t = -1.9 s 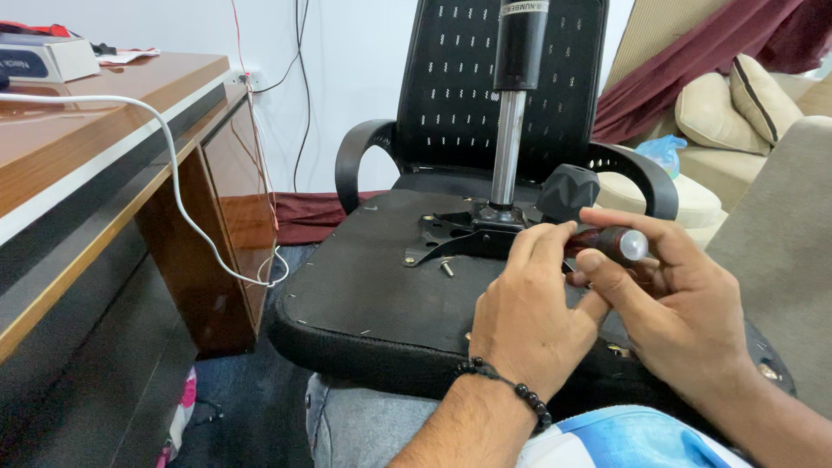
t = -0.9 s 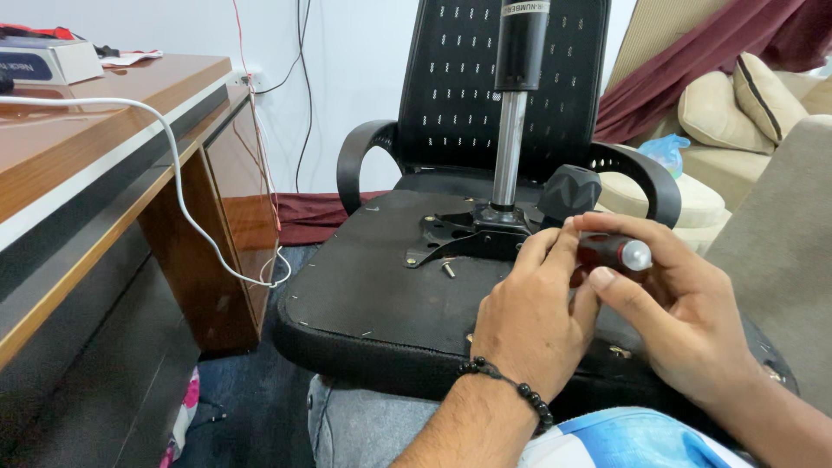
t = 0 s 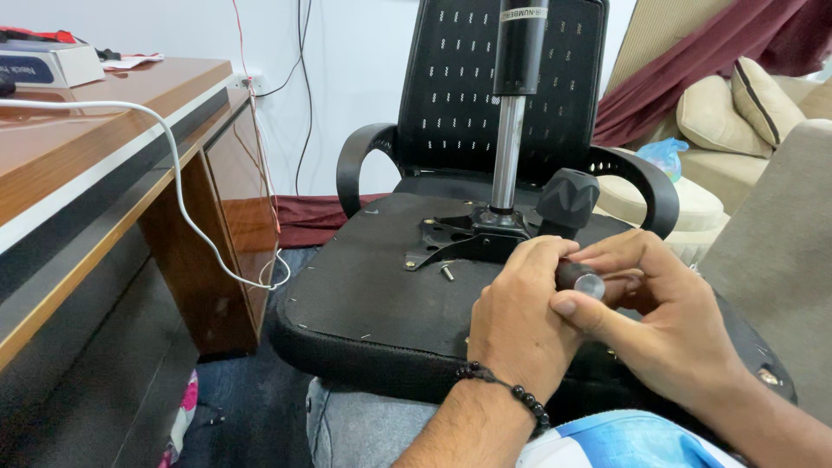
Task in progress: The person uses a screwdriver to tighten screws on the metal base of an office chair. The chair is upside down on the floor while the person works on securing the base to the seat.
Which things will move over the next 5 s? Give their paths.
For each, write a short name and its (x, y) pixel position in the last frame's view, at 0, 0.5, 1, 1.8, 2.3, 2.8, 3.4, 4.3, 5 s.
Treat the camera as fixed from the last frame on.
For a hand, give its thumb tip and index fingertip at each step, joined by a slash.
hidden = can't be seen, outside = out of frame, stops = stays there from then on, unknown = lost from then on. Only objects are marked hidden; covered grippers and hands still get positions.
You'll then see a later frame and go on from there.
red and black screwdriver: (572, 277) (588, 277) (570, 278) (605, 241) (535, 251) (530, 257) (524, 258) (515, 249) (523, 247)
left hand: (598, 286)/(574, 242) (599, 295)/(569, 253) (563, 289)/(537, 236) (512, 260)/(488, 245) (492, 266)/(500, 248) (461, 261)/(463, 257) (460, 266)/(458, 266) (464, 266)/(446, 261) (458, 262)/(450, 257)
right hand: (569, 299)/(581, 261) (579, 298)/(600, 260) (565, 310)/(555, 260) (559, 228)/(563, 215) (538, 263)/(518, 240) (520, 265)/(521, 242) (524, 266)/(527, 240) (535, 272)/(532, 235) (540, 260)/(539, 228)

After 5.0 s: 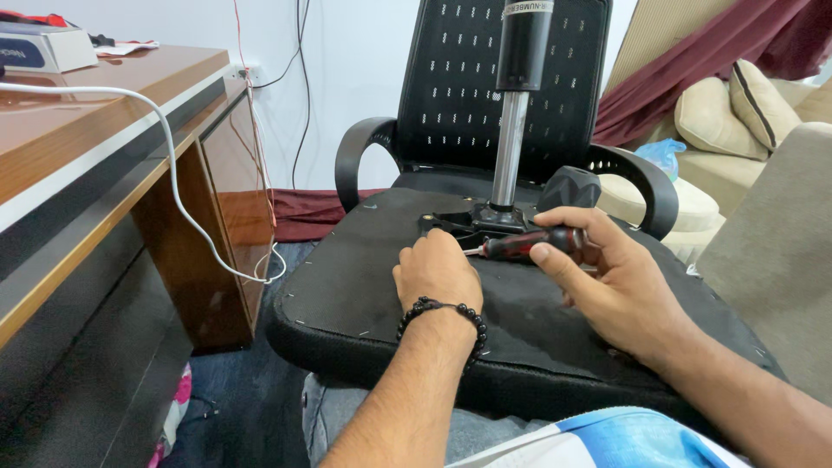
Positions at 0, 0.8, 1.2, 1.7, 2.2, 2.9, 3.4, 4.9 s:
red and black screwdriver: (523, 244) (519, 254) (512, 256) (519, 255) (542, 250) (560, 250) (562, 240) (567, 239)
left hand: (457, 259)/(449, 254) (467, 259)/(458, 261) (461, 262)/(458, 265) (458, 261)/(454, 260) (457, 266)/(450, 266) (458, 278)/(453, 270) (440, 224)/(443, 222) (443, 230)/(447, 238)
right hand: (540, 257)/(539, 225) (538, 265)/(557, 258) (534, 283)/(525, 240) (545, 245)/(556, 260) (563, 245)/(559, 243) (579, 235)/(574, 239) (600, 233)/(591, 227) (608, 226)/(598, 227)

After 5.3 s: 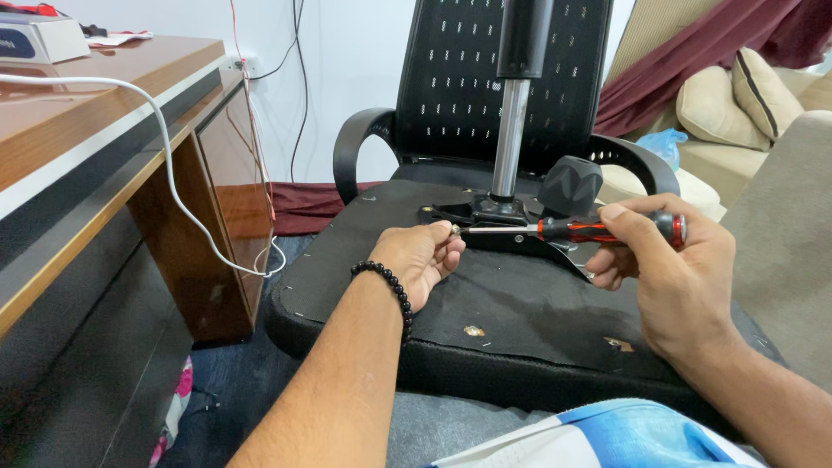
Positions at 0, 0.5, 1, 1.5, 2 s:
red and black screwdriver: (572, 230) (575, 228) (578, 225) (571, 233) (550, 251)
left hand: (445, 222)/(453, 230) (447, 221)/(452, 229) (448, 224)/(453, 230) (451, 227)/(455, 234) (459, 258)/(439, 260)
right hand: (620, 213)/(608, 218) (620, 212)/(610, 218) (626, 209)/(616, 215) (614, 220)/(602, 219) (572, 245)/(568, 237)

